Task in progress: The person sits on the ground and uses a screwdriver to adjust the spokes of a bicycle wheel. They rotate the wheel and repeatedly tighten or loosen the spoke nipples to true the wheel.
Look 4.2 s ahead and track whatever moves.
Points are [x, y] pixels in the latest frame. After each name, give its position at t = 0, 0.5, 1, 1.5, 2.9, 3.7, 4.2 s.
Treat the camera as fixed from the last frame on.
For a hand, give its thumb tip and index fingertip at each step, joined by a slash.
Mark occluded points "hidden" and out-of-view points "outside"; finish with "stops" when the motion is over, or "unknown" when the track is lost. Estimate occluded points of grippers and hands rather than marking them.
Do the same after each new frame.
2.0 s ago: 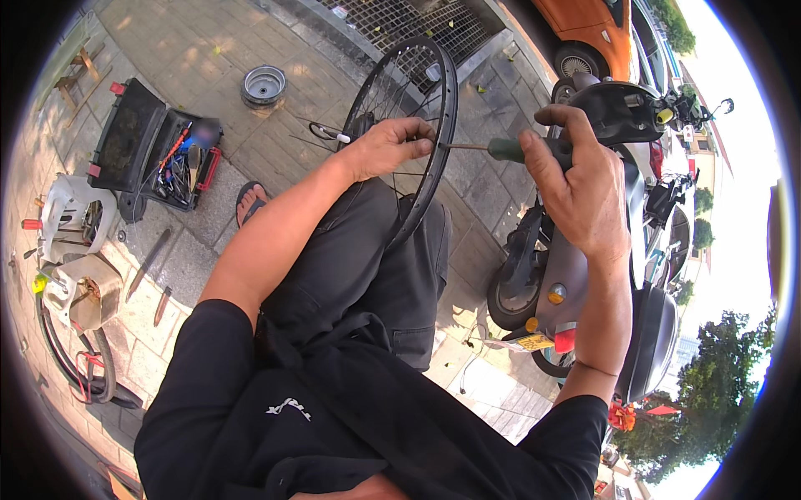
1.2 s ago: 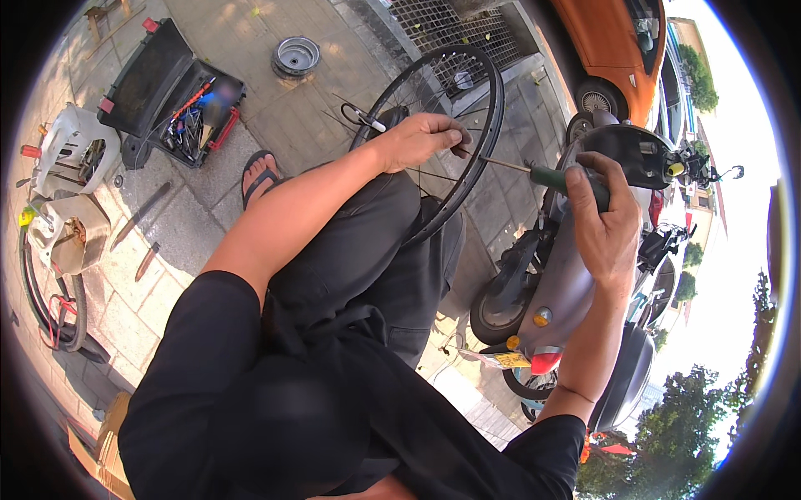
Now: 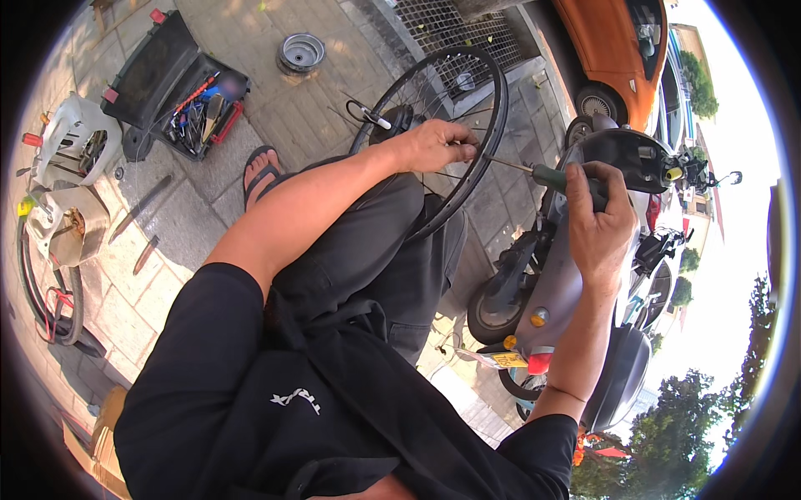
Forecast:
green-handled screwdriver: [548, 176] [564, 174] [518, 177] [497, 165] [493, 158] [495, 187] [472, 194]
left hand: [472, 154]/[476, 152] [476, 151]/[477, 147] [375, 119]/[375, 113] [364, 111]/[366, 111] [363, 115]/[359, 113] [399, 108]/[394, 101] [425, 155]/[428, 144]
right hand: [573, 181]/[587, 167] [594, 161]/[600, 166] [494, 160]/[506, 155] [478, 154]/[494, 148] [476, 151]/[494, 146] [473, 145]/[495, 137] [445, 194]/[460, 186]

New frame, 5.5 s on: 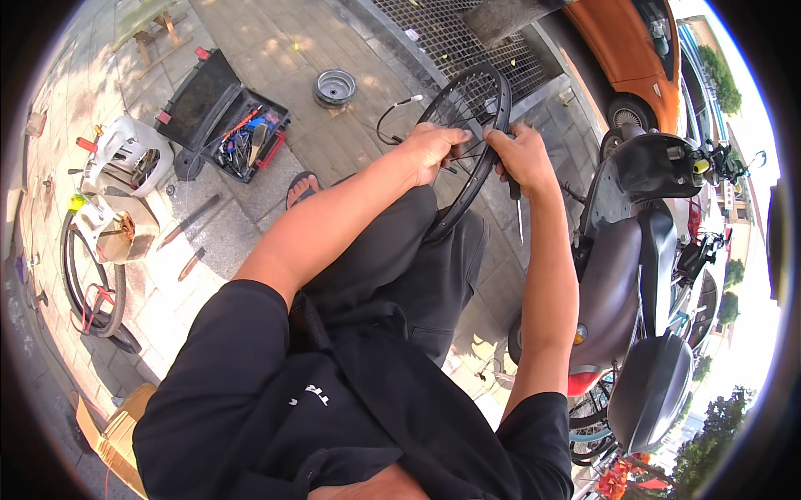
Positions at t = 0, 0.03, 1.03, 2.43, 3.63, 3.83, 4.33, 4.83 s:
black spoked wheel with hub motor: [458, 144] [459, 144] [458, 145] [452, 143] [456, 144] [447, 144] [432, 146] [423, 113]
green-handled screwdriver: [514, 190] [513, 191] [510, 205] [487, 205] [511, 161] [493, 181] [462, 214] [444, 234]
left hand: [469, 136]/[465, 143] [470, 136]/[467, 143] [485, 148]/[473, 145] [449, 146]/[442, 157] [474, 179]/[451, 165] [467, 165]/[463, 177] [435, 108]/[446, 115] [404, 76]/[418, 80]
right hand: [488, 133]/[494, 144] [489, 133]/[495, 145] [493, 156]/[489, 156] [445, 167]/[454, 173] [489, 154]/[506, 150] [480, 141]/[493, 147] [475, 91]/[479, 109] [420, 221]/[419, 222]

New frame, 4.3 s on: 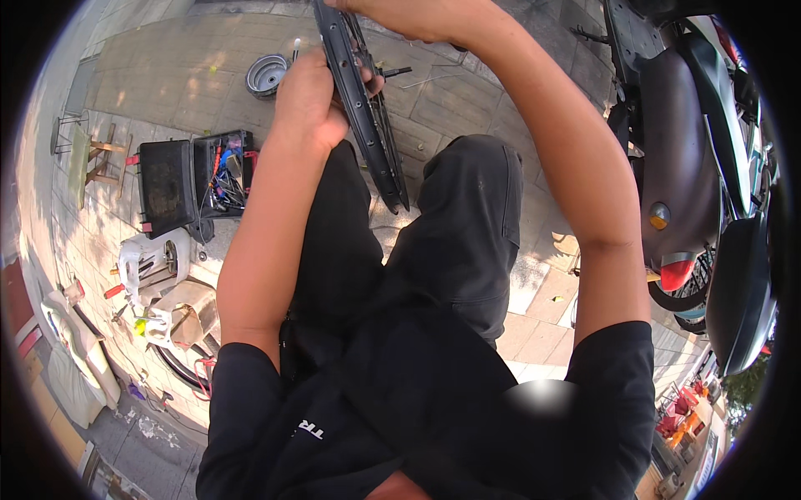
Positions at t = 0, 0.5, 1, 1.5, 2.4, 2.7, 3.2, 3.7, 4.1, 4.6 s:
black spoked wheel with hub motor: [360, 94] [327, 64] [325, 60] [376, 61] [411, 67] [408, 66] [403, 66] [403, 64] [399, 64] [407, 72]
green-handled screwdriver: [472, 125] [471, 146] [459, 144] [477, 88] [494, 90] [484, 81] [483, 86] [483, 91] [489, 95] [516, 98]
left hand: [337, 48]/[356, 46] [268, 50]/[290, 40] [260, 51]/[287, 35] [376, 43]/[388, 44] [443, 66]/[456, 66] [445, 67]/[459, 64] [443, 65]/[459, 65] [439, 63]/[458, 63] [432, 83]/[433, 66] [448, 108]/[443, 94]
right hand: [354, 2]/[388, 12] [439, 146]/[440, 145] [429, 163]/[429, 160] [462, 84]/[465, 80] [467, 85]/[474, 73] [464, 78]/[471, 74] [462, 78]/[474, 73] [457, 88]/[459, 65] [461, 93]/[461, 73] [481, 91]/[486, 72]

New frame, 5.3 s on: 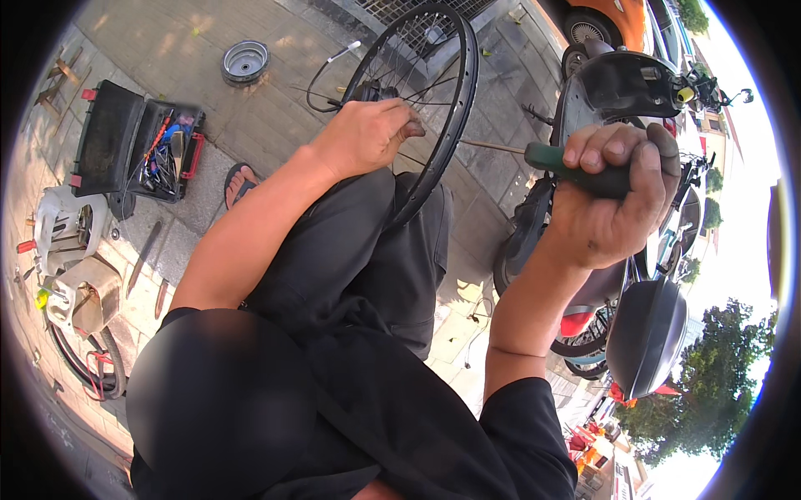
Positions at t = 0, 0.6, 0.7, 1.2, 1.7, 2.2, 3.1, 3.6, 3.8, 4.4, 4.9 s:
black spoked wheel with hub motor: [411, 105] [409, 101] [410, 99] [409, 107] [411, 106] [412, 106] [393, 107] stops
green-handled screwdriver: [551, 157] [535, 159] [536, 160] [518, 185] [536, 165] [531, 170] [530, 154] [529, 149] stops
left hand: [406, 126]/[410, 126] [399, 124]/[405, 123] [399, 124]/[406, 123] [396, 123]/[402, 122] [397, 122]/[402, 122] [394, 122]/[404, 122] [420, 133]/[426, 129] stops
right hand: [655, 163]/[656, 122] [615, 172]/[624, 150] [607, 169]/[618, 149] [524, 174]/[556, 166] [545, 177]/[577, 172] [530, 192]/[562, 188] [557, 166]/[584, 168] [560, 154]/[587, 158] [562, 156]/[587, 160] [559, 150]/[587, 150] [564, 153]/[591, 156]

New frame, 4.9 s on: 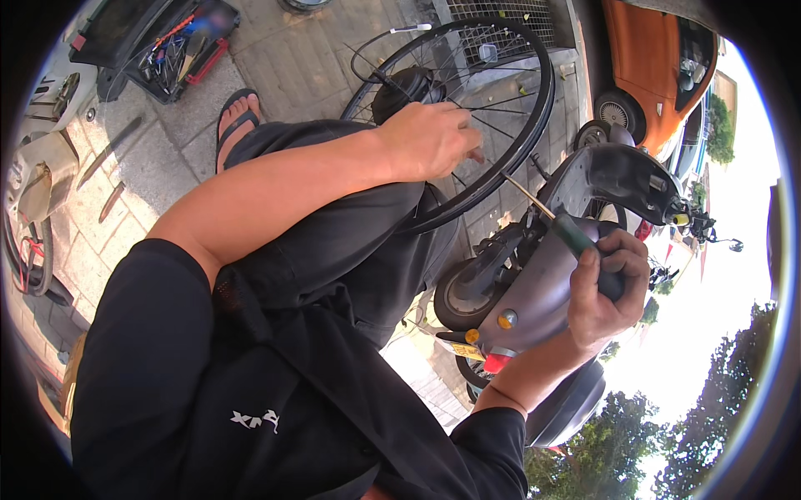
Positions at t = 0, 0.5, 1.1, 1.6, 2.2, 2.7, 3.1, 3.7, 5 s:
black spoked wheel with hub motor: [451, 117] [451, 117] [451, 119] [451, 118] [449, 118] [449, 121] [458, 123] [466, 125] [458, 122]
green-handled screwdriver: [566, 227] [567, 230] [568, 233] [568, 233] [567, 233] [566, 234] [562, 244] [557, 239] [560, 248]
left hand: [458, 149]/[467, 151] [460, 151]/[467, 150] [464, 155]/[472, 151] [465, 155]/[472, 148] [467, 151]/[475, 146] [479, 162]/[484, 152] [482, 168]/[492, 162] [471, 161]/[474, 157] [478, 165]/[485, 162]
right hand: [588, 247]/[607, 261] [591, 248]/[607, 263] [593, 255]/[620, 246] [594, 255]/[613, 242] [595, 262]/[620, 246] [580, 278]/[624, 246] [576, 291]/[606, 254] [559, 285]/[588, 253] [567, 276]/[608, 243]

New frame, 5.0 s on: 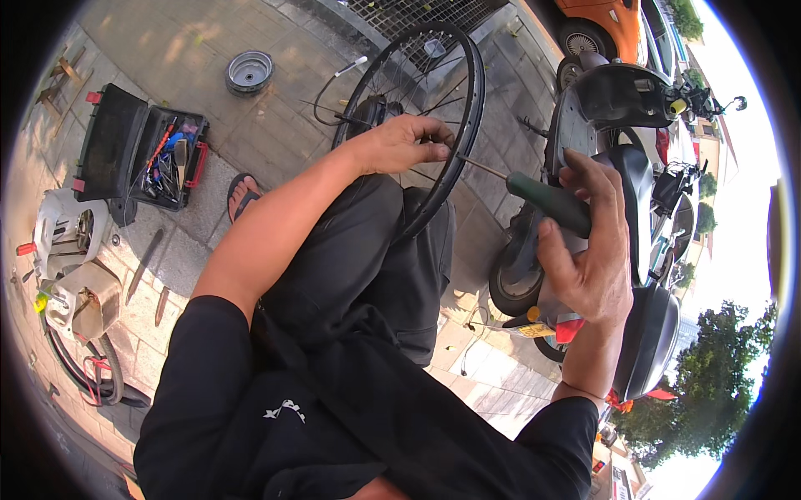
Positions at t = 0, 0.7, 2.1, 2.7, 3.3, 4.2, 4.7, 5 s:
green-handled screwdriver: [526, 187] [533, 187] [534, 194] [535, 189] [538, 192] [494, 146] [479, 135] [479, 136]
left hand: [445, 153]/[453, 148] [454, 136]/[461, 147] [460, 157]/[466, 146] [453, 125]/[463, 134] [455, 161]/[464, 148] [326, 97]/[329, 108] stops
right hand: [547, 211]/[570, 158] [564, 190]/[581, 161] [566, 203]/[584, 169] [567, 197]/[585, 168] [564, 203]/[594, 166] [459, 136]/[493, 130] [459, 128]/[487, 107] [455, 126]/[484, 107]

